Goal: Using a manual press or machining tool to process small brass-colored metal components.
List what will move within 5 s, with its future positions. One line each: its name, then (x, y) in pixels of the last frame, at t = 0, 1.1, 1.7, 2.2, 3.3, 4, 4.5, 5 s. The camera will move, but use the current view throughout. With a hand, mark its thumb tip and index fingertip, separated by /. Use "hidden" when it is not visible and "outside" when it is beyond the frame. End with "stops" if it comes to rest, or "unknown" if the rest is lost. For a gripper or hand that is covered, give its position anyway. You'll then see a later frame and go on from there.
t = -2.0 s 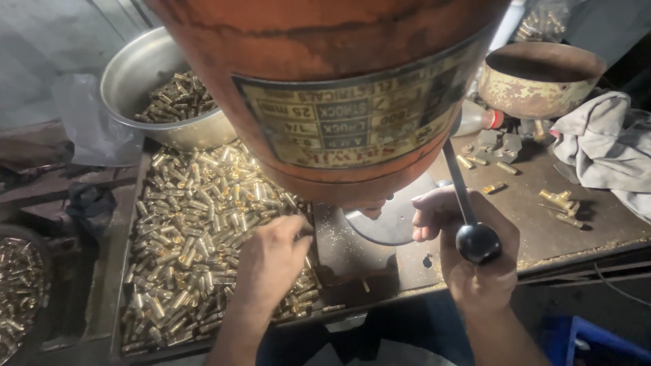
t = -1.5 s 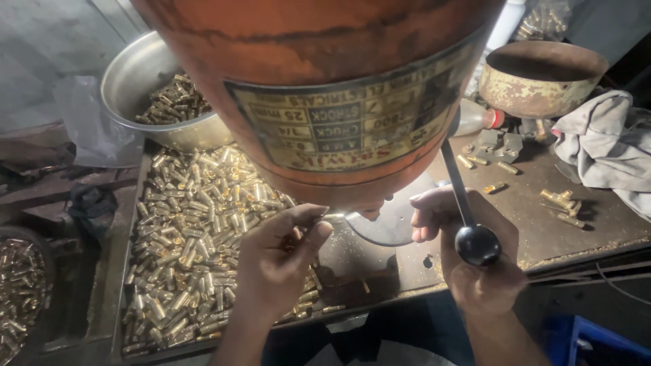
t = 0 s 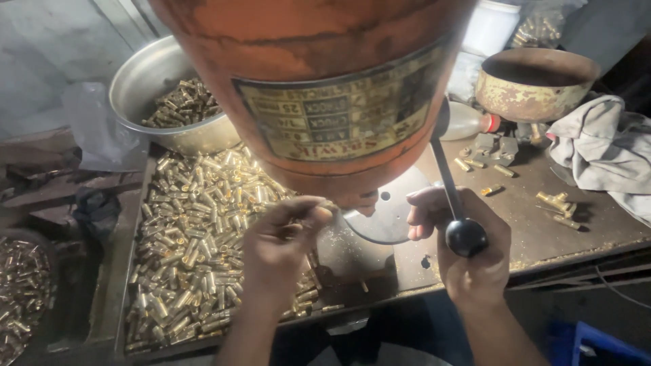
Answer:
press lever with black ball knob: (465, 235) (462, 237) (465, 238) (443, 228) (464, 235) stops
small brass component: hidden hidden hidden hidden hidden hidden (318, 225) (346, 216)
left hand: (324, 216)/(321, 206) (311, 265)/(308, 257) (337, 224)/(334, 212) (341, 221)/(332, 212) (306, 234)/(304, 219) (308, 248)/(298, 238) (314, 228)/(310, 217) (341, 223)/(334, 213)
right hand: (493, 261)/(420, 204) (499, 267)/(419, 203) (506, 272)/(419, 203) (450, 230)/(419, 203) (501, 266)/(419, 201) (501, 267)/(419, 204) (503, 268)/(420, 203) (523, 274)/(417, 201)

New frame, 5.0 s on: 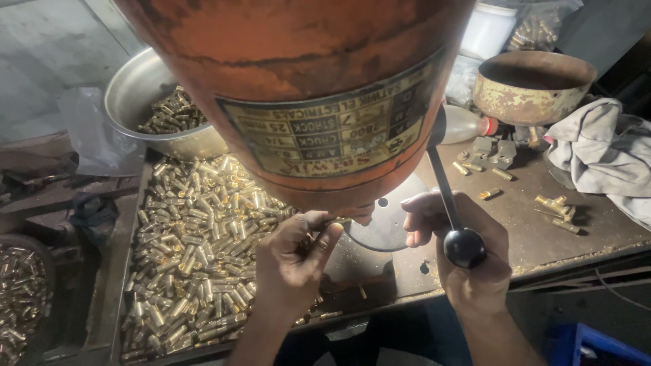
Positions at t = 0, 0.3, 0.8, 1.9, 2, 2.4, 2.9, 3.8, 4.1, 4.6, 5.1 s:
press lever with black ball knob: (463, 245) (450, 240) (436, 230) (464, 243) (465, 244) (467, 245) (464, 249) (447, 234) (438, 232) (467, 245) (481, 242)
handful of brass components: hidden hidden hidden hidden hidden hidden hidden hidden hidden (313, 248) (178, 76)
left hand: (336, 228)/(330, 218) (336, 226)/(332, 218) (338, 228)/(332, 220) (299, 222)/(291, 207) (303, 233)/(295, 216) (295, 216)/(288, 221) (321, 228)/(327, 218) (336, 227)/(335, 209) (333, 226)/(341, 211) (334, 227)/(333, 208) (158, 51)/(167, 54)
right hand: (519, 281)/(413, 205) (474, 251)/(416, 206) (441, 232)/(418, 209) (507, 272)/(419, 206) (506, 271)/(419, 205) (513, 269)/(420, 206) (469, 242)/(422, 209) (460, 246)/(417, 213) (438, 243)/(421, 215) (479, 255)/(420, 208) (460, 238)/(431, 210)

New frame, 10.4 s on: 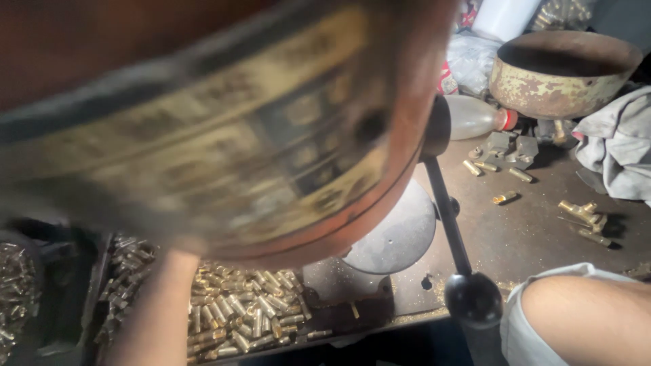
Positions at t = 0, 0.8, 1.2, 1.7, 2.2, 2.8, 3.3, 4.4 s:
press lever with black ball knob: (472, 298) (500, 260) (514, 284) (488, 252) (480, 251) (515, 283) (537, 263) (532, 265)
left hand: (241, 205)/(236, 199) (313, 262)/(311, 240) (313, 253)/(311, 243) (319, 259)/(319, 241) (316, 260)/(315, 243) (225, 253)/(235, 247) (270, 274)/(272, 261) (287, 265)/(297, 247)

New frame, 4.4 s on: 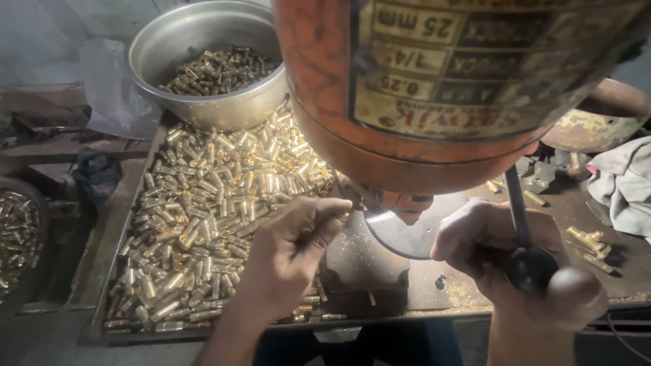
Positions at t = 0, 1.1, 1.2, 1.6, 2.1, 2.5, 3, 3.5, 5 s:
press lever with black ball knob: (530, 267) (491, 224) (489, 221) (533, 266) (531, 265) (526, 269) (534, 264) (538, 257) (539, 260)
small brass component: (355, 207) (372, 213) (373, 212) (360, 210) hidden hidden hidden hidden hidden
left hand: (331, 224)/(341, 209) (367, 222)/(364, 205) (368, 222)/(365, 204) (351, 222)/(351, 202) (304, 200)/(305, 185) (291, 212)/(293, 213) (305, 211)/(303, 205) (354, 225)/(353, 205) (267, 187)/(277, 189)
right hand: (608, 284)/(457, 239) (468, 236)/(456, 190) (466, 234)/(456, 191) (612, 304)/(450, 220) (605, 289)/(452, 225) (604, 291)/(448, 231) (619, 307)/(480, 207) (633, 280)/(524, 189) (610, 300)/(474, 200)

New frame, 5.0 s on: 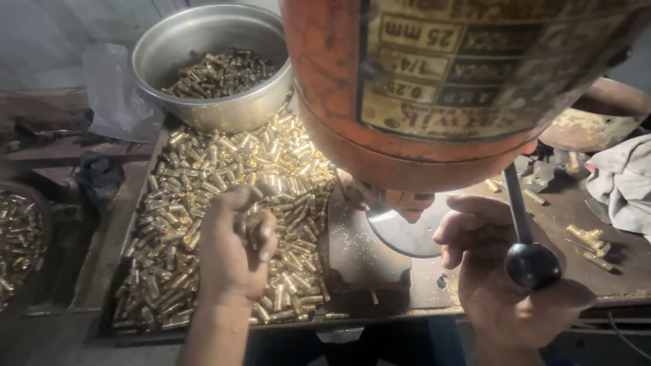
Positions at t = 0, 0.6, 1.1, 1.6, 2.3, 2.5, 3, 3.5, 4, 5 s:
press lever with black ball knob: (531, 263) (529, 261) (529, 262) (532, 265) (489, 239) (482, 232) (531, 265) (531, 265) (530, 264) (489, 241)
left hand: (262, 191)/(272, 193) (282, 210)/(286, 203) (315, 208)/(316, 191) (358, 223)/(356, 204) (370, 221)/(362, 207) (370, 223)/(363, 208) (262, 200)/(270, 201) (284, 231)/(277, 232) (301, 225)/(305, 208) (370, 221)/(363, 205)
right hand: (599, 304)/(468, 203) (592, 297)/(460, 215) (605, 309)/(461, 213) (611, 305)/(453, 212) (501, 242)/(478, 206) (495, 234)/(472, 205) (601, 298)/(471, 198) (600, 296)/(463, 201) (597, 296)/(463, 207) (511, 252)/(474, 212)

